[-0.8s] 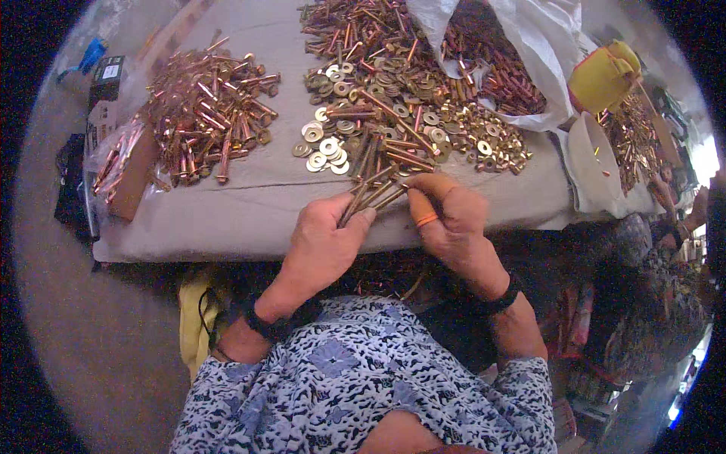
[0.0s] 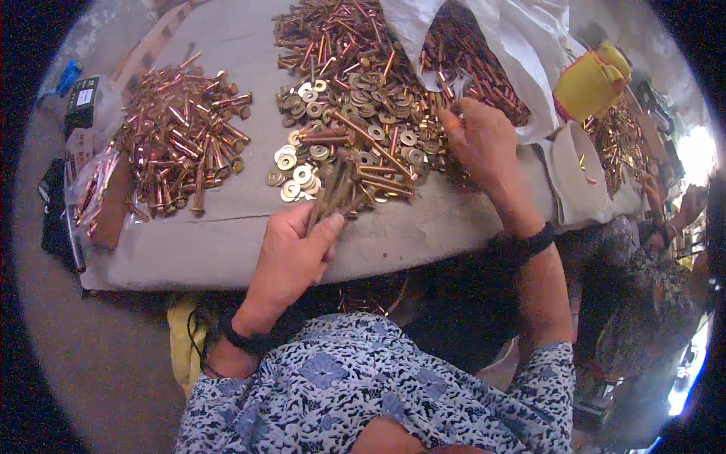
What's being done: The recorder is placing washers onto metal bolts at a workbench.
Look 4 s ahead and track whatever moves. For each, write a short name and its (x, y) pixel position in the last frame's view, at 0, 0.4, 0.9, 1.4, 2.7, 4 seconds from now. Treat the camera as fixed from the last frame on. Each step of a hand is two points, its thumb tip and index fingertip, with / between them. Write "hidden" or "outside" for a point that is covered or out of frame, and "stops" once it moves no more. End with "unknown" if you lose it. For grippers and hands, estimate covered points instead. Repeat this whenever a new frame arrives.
bunch of long brass bolts: (329, 200) (342, 204) (345, 206) (349, 215) (363, 240) (364, 235)
small handful of copper-colored metal sleeves: (446, 104) (452, 108) (412, 189) (409, 206) hidden (394, 238)
left hand: (338, 219)/(340, 229) (348, 224)/(353, 230) (348, 226)/(340, 236) (350, 228)/(348, 219) (373, 257)/(372, 259) (370, 249)/(369, 242)
right hand: (447, 116)/(459, 117) (465, 122)/(469, 115) (434, 191)/(424, 178) (427, 194)/(418, 191) (391, 251)/(391, 243) (415, 238)/(414, 228)

